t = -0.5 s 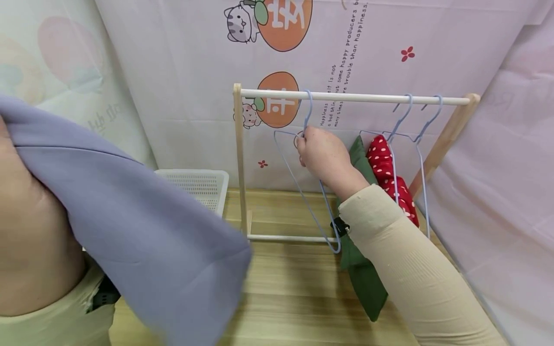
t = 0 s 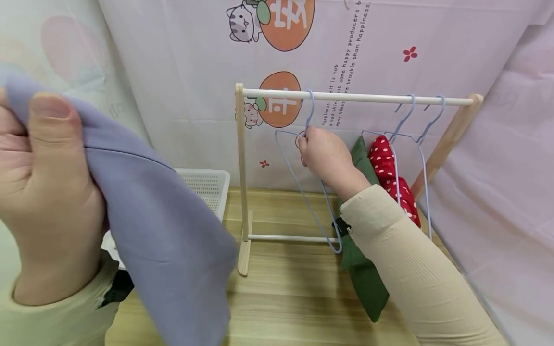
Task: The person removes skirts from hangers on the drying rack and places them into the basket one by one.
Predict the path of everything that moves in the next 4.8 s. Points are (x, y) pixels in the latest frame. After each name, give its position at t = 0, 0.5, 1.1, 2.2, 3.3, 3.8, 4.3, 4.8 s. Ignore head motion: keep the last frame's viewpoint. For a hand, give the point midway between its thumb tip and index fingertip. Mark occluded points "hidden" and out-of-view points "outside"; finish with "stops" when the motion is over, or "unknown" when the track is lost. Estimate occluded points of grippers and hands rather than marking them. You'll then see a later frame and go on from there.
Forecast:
purple skirt: hidden (202, 237) (218, 231) (233, 244) (247, 252) (249, 255) (246, 256) (245, 259)

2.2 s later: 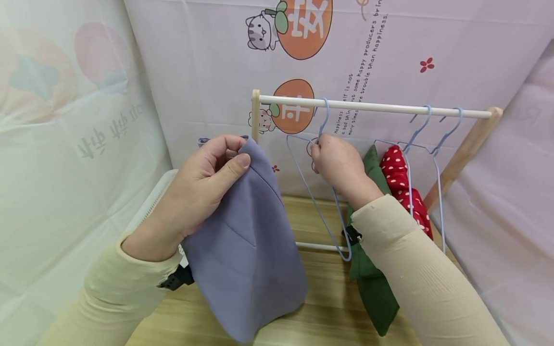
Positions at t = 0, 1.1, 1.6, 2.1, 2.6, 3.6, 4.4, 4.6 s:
purple skirt: (247, 245) (259, 254) (261, 257) (259, 257) (258, 260) (229, 249) (240, 223) (247, 208)
left hand: (256, 156) (269, 176) (271, 183) (272, 179) (274, 177) (268, 168) (245, 155) (245, 141)

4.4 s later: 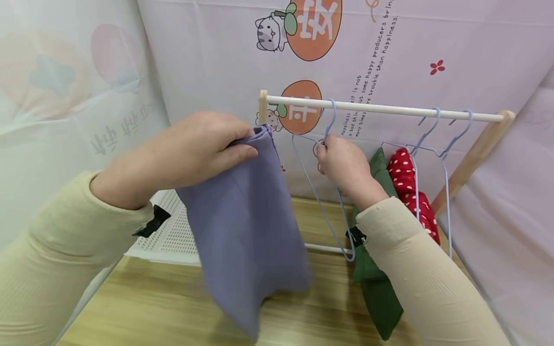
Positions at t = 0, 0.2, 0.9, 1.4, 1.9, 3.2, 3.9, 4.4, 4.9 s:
purple skirt: (247, 221) (253, 207) (232, 216) (208, 222) (215, 194) (184, 179) (185, 159) (186, 146) (201, 141)
left hand: (253, 154) (253, 140) (259, 127) (239, 144) (209, 128) (164, 110) unknown

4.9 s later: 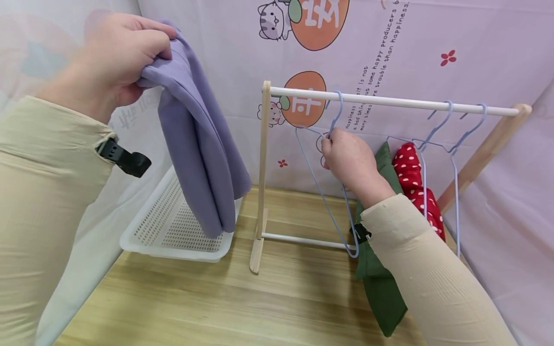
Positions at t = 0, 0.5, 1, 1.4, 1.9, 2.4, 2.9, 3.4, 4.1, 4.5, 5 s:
purple skirt: (201, 135) (225, 138) (208, 151) (186, 163) (177, 183) (173, 199) (183, 206) (189, 212) (211, 213) (209, 213) (207, 210)
left hand: (180, 49) (201, 57) (177, 83) (146, 105) (131, 128) (151, 147) (164, 159) (187, 169) (220, 186) (230, 199) (235, 206)

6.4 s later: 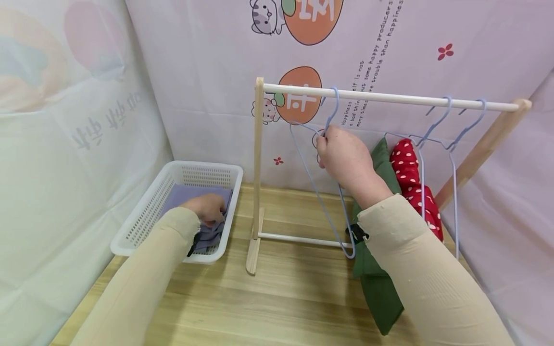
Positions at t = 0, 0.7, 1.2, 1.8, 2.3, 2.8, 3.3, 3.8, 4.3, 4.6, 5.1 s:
purple skirt: (195, 210) (199, 218) (177, 212) stops
light blue hanger: (329, 176) (329, 177) (330, 178) (330, 178) (330, 178) (329, 178) (321, 178) (307, 177) (299, 177) stops
left hand: (224, 219) (232, 195) (243, 164) (265, 145) (274, 150) (273, 154) (270, 153) stops
right hand: (327, 143) (327, 143) (326, 143) (326, 144) (327, 144) (326, 145) (318, 144) (305, 144) (298, 144) stops

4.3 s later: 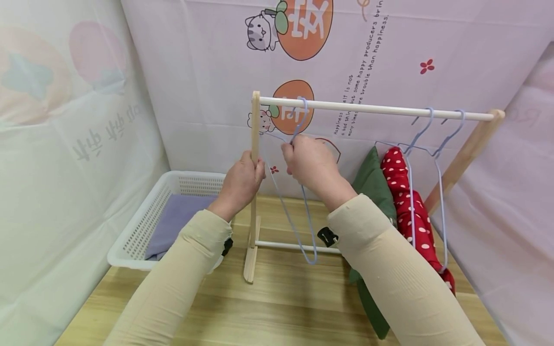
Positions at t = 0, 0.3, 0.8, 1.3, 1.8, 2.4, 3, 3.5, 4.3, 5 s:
light blue hanger: (410, 178) (410, 178) (410, 178) (410, 178) (410, 178) (410, 178) (410, 178) (411, 187) (404, 187) (396, 187)
dark green skirt: (370, 197) (370, 197) (370, 197) (370, 197) (370, 197) (370, 197) (370, 197) (370, 197) (368, 239) (364, 239)
right hand: (293, 152) (290, 152) (294, 151) (301, 149) (318, 144) (358, 130) (403, 142) (415, 162) (412, 174) (401, 173)

